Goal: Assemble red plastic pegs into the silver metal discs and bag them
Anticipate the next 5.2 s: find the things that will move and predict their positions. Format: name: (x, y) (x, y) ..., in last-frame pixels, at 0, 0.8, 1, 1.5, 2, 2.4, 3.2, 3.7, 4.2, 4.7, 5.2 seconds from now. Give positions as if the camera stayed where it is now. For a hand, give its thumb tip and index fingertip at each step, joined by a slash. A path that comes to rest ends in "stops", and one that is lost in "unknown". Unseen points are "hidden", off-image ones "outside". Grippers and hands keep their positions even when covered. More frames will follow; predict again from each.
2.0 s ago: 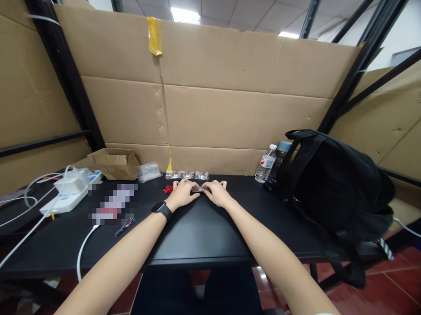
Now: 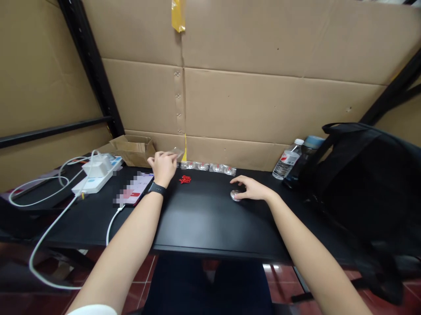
small clear zip bag: (176, 155) (220, 174) stops
silver metal disc: (236, 194) (238, 192) (238, 193) (234, 177) (228, 176) (227, 177) (220, 197) stops
silver metal disc: hidden hidden hidden (239, 196) (239, 196) (239, 196) (238, 194) (238, 193) (239, 192) (229, 176) (227, 174)
red plastic peg: hidden hidden hidden hidden (223, 177) (224, 177) (224, 190) (224, 199) stops
left hand: (177, 157)/(179, 158) (187, 177)/(189, 179) (187, 177)/(188, 179) (215, 176)/(214, 176) (221, 177)/(222, 178) (221, 177)/(222, 177) (189, 171)/(191, 172) (187, 176)/(186, 178) (199, 170)/(197, 171) (219, 176)/(218, 178) (222, 174)/(222, 174)
right hand: (236, 197)/(231, 184) (241, 201)/(233, 193) (241, 199)/(234, 192) (231, 185)/(230, 173) (224, 186)/(225, 172) (227, 179)/(226, 178) (224, 192)/(225, 195) (238, 201)/(233, 194) (240, 200)/(233, 193) (227, 183)/(227, 173) (226, 182)/(229, 172)

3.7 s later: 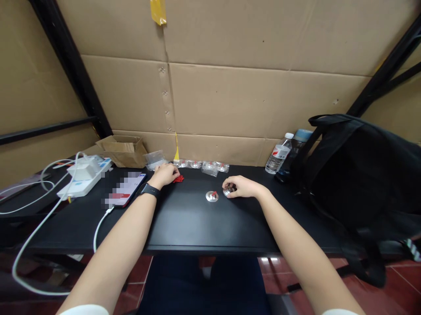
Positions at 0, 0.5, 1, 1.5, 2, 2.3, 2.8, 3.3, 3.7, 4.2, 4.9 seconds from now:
silver metal disc: (229, 189) (229, 188) (218, 172) (215, 171) (215, 168) (214, 170) (214, 172) (215, 174) (225, 184) (231, 187) (235, 189)
left hand: (179, 175)/(178, 177) (189, 168)/(188, 169) (209, 173)/(209, 175) (212, 171)/(212, 171) (212, 171)/(213, 170) (212, 171)/(213, 171) (213, 173)/(213, 173) (214, 177)/(214, 176) (214, 186)/(213, 186) (213, 191)/(212, 193) (213, 191)/(213, 194)
right hand: (229, 197)/(224, 191) (231, 195)/(224, 189) (217, 180)/(217, 170) (215, 178)/(218, 168) (215, 177)/(221, 170) (215, 178)/(220, 170) (215, 175)/(216, 176) (216, 177)/(215, 179) (226, 181)/(228, 184) (233, 188)/(233, 186) (237, 189)/(236, 189)

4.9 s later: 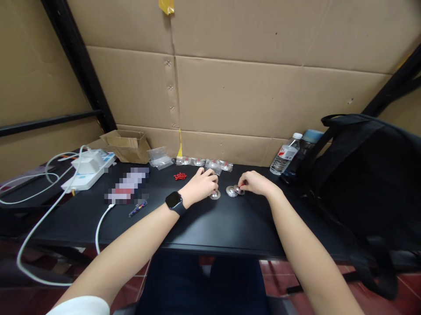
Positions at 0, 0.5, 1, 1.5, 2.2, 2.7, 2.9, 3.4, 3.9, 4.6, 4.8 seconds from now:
small clear zip bag: (214, 169) (214, 169) (214, 169) (214, 169) (214, 169) (214, 169) (221, 177) (220, 182) (219, 184) (213, 182) (210, 182)
silver metal disc: (215, 194) (214, 186) (215, 172) (219, 169) (227, 170) (234, 169) (234, 169) (230, 171) (230, 172) (228, 179) (226, 183)
silver metal disc: (239, 189) (236, 185) (227, 173) (222, 170) (227, 170) (234, 169) (234, 169) (230, 172) (231, 172) (230, 179) (228, 183)
left hand: (217, 190)/(216, 193) (210, 183)/(212, 186) (213, 171)/(214, 172) (216, 170)/(217, 171) (213, 178)/(214, 164) (212, 182)/(212, 178) (212, 183)/(212, 183) (218, 188)/(212, 188) (211, 188)/(212, 192) (209, 195)/(219, 196) (207, 197)/(217, 196)
right hand: (241, 189)/(240, 189) (239, 185)/(241, 186) (230, 176)/(230, 177) (221, 172)/(224, 173) (228, 169)/(229, 163) (233, 167)/(235, 163) (230, 172)/(233, 164) (228, 174)/(230, 166) (229, 176)/(230, 166) (226, 185)/(222, 177) (226, 190)/(220, 182)

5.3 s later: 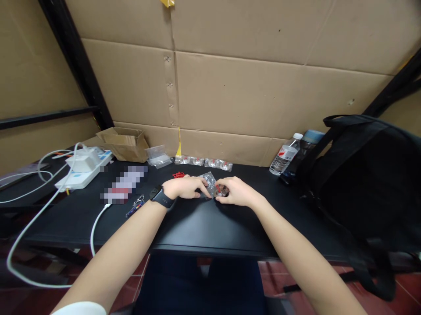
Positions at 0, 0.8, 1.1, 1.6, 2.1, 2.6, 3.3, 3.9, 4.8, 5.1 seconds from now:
small clear zip bag: (209, 184) (210, 187) (211, 188) (210, 185) (213, 179) (212, 177) (212, 180) (218, 174) stops
right hand: (219, 198)/(215, 189) (214, 189)/(214, 185) (212, 184)/(215, 178) (224, 188)/(215, 184) (220, 180)/(219, 181) (222, 180)/(217, 175) (216, 180)/(214, 182) (220, 176)/(220, 176) stops

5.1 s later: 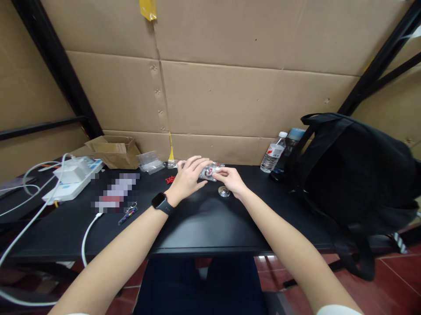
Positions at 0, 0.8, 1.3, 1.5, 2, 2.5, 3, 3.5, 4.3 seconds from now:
small clear zip bag: (209, 172) (210, 176) (192, 160) (187, 160) (185, 165) (181, 167) stops
small clear zip bag: hidden hidden hidden hidden hidden (154, 163) (161, 153) (199, 177) (199, 177)
left hand: (206, 180)/(211, 164) (205, 183)/(211, 166) (190, 167)/(190, 148) (183, 165)/(186, 149) (178, 165)/(180, 153) (157, 170)/(156, 161) (161, 156)/(159, 150) (189, 170)/(192, 166) (177, 171)/(175, 173)
right hand: (211, 175)/(213, 174) (209, 179)/(210, 179) (219, 173)/(220, 167) (221, 174)/(221, 167) (222, 176)/(220, 169) (224, 200)/(217, 185) (225, 198)/(218, 187) (225, 198)/(218, 188) (224, 193)/(219, 182)

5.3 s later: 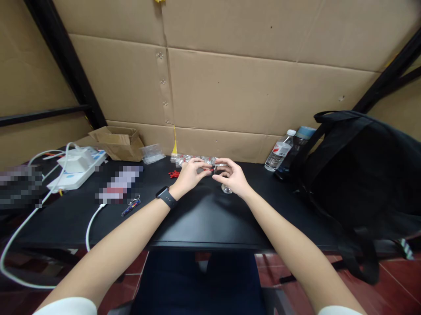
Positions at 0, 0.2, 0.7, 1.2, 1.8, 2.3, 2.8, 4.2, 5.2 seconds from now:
silver metal disc: (216, 169) (216, 169) (215, 168) (215, 169) (215, 171) (218, 174) (217, 174) (211, 192) (211, 192)
red plastic peg: (212, 171) (213, 171) (212, 169) (213, 169) (212, 172) (214, 174) (213, 174) (212, 191) (212, 191)
left hand: (211, 170)/(212, 169) (212, 171)/(213, 172) (212, 170)/(212, 171) (211, 169)/(212, 171) (211, 171)/(211, 172) (213, 174)/(213, 175) (214, 183)/(217, 166) (176, 176)/(176, 173) (182, 168)/(180, 168)
right hand: (214, 177)/(217, 163) (214, 177)/(216, 164) (213, 178)/(216, 163) (212, 179)/(218, 169) (214, 175)/(215, 173) (216, 176)/(216, 177) (218, 176)/(217, 177) (225, 192)/(220, 186) (230, 194)/(223, 188)

